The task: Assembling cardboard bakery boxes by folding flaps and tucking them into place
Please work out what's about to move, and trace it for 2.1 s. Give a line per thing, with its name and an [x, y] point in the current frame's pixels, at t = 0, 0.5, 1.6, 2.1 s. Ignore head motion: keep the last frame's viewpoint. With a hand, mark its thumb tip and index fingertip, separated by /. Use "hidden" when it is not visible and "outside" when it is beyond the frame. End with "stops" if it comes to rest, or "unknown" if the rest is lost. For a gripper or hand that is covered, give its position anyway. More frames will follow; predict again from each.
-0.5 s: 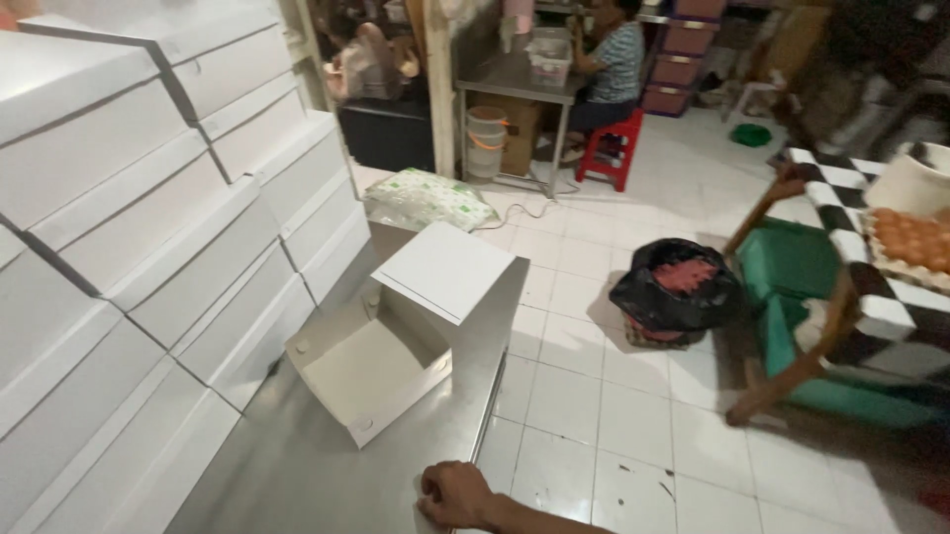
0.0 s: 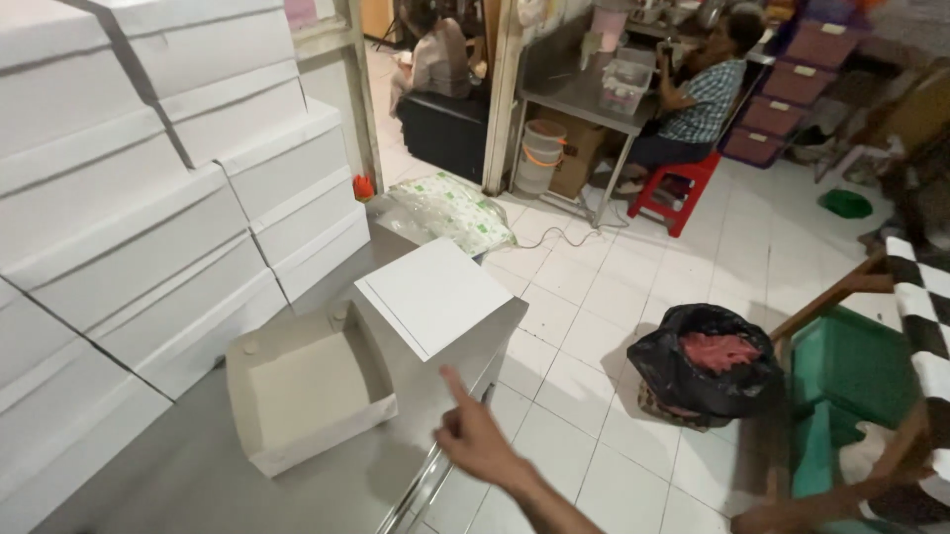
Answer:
right hand: [440, 434]/[442, 365] [513, 315]/[529, 263] [482, 98]/[485, 91] [483, 279]/[487, 273]

